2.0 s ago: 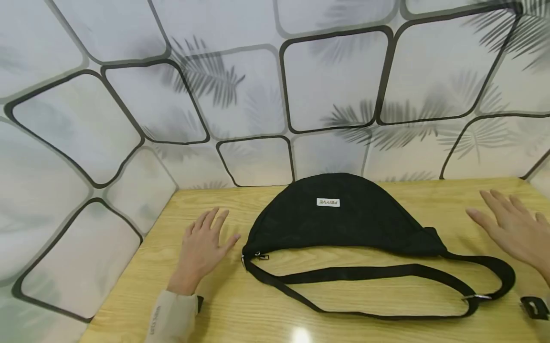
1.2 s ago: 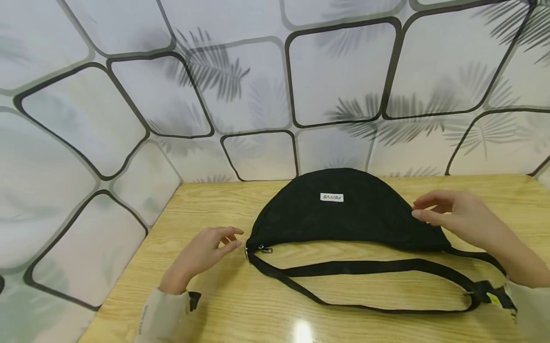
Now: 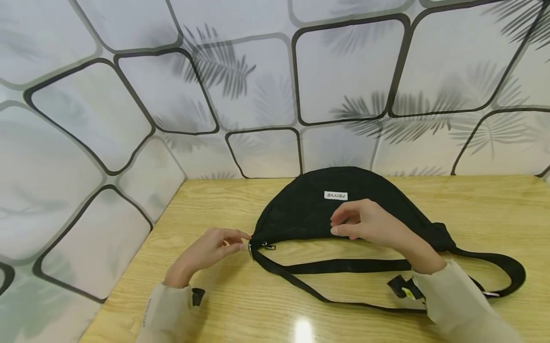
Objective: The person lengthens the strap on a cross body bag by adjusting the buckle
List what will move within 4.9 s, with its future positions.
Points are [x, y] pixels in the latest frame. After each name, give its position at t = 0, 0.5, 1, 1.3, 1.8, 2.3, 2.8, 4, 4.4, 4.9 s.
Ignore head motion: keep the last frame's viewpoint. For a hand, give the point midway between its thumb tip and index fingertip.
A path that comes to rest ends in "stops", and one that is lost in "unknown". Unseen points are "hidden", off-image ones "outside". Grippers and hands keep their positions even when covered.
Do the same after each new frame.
left hand: [248, 242] [249, 242] [250, 243] [249, 244] [253, 249] [256, 245] [260, 241] [267, 235] [269, 235] [272, 234]
right hand: [331, 227] [305, 233] [287, 246] [279, 253] [274, 265] [283, 259] [290, 245] [280, 236] stops

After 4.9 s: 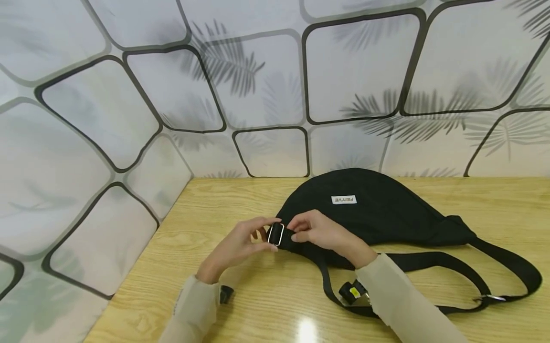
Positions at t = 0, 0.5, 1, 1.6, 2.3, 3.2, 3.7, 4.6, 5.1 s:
right hand: [289, 235] [294, 239] [293, 240] [291, 238] [279, 234] [288, 230] [299, 228] [314, 231] [313, 231]

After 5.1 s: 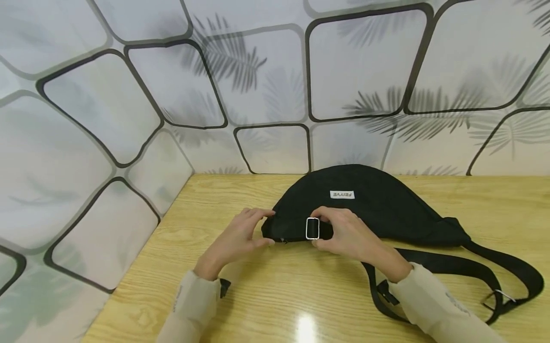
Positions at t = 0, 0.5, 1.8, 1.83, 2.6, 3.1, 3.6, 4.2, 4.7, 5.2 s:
left hand: [276, 228] [307, 232] [304, 227] [304, 227] [307, 231] [304, 236] [308, 237] [309, 230] [312, 235] [308, 230]
right hand: [313, 229] [310, 229] [321, 227] [321, 227] [317, 229] [314, 235] [311, 235] [316, 237] [315, 234] [323, 240]

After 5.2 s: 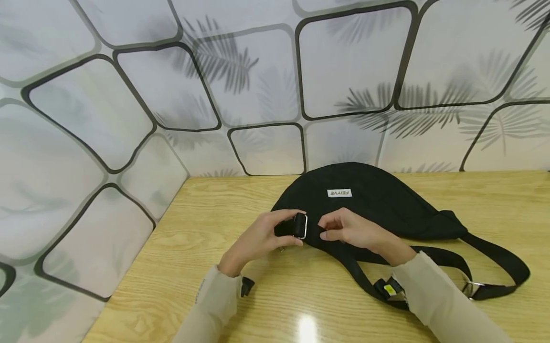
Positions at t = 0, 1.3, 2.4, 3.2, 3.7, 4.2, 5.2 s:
left hand: [305, 229] [304, 238] [304, 236] [306, 231] [297, 227] [293, 228] [280, 227]
right hand: [320, 237] [319, 236] [307, 223] [306, 230] [322, 225] [328, 224] [340, 224]

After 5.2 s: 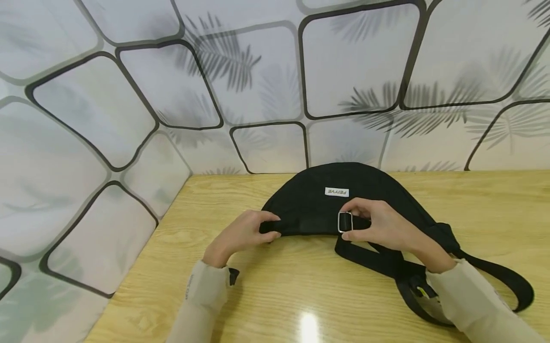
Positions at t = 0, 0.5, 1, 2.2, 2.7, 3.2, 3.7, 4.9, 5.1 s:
left hand: [281, 227] [316, 222] [340, 229] [345, 220] [347, 216] [339, 211] [347, 219] [343, 222] [342, 218]
right hand: [342, 225] [338, 224] [340, 224] [350, 217] [349, 218] [352, 220] [350, 222] [348, 214] [342, 212]

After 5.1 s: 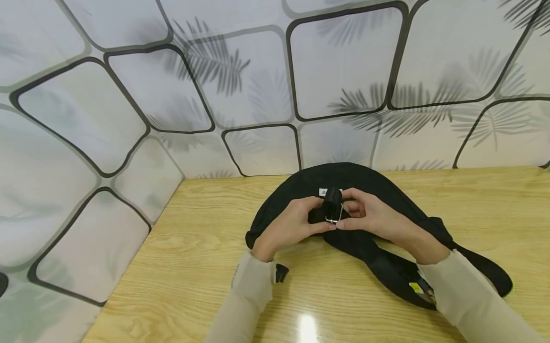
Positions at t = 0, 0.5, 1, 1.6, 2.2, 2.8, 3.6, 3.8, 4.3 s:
left hand: [334, 218] [332, 215] [329, 216] [317, 215] [305, 215] [323, 218] [336, 224] [334, 224] [339, 224]
right hand: [334, 211] [328, 215] [335, 216] [349, 213] [354, 218] [340, 217] [337, 217] [341, 219] [350, 226]

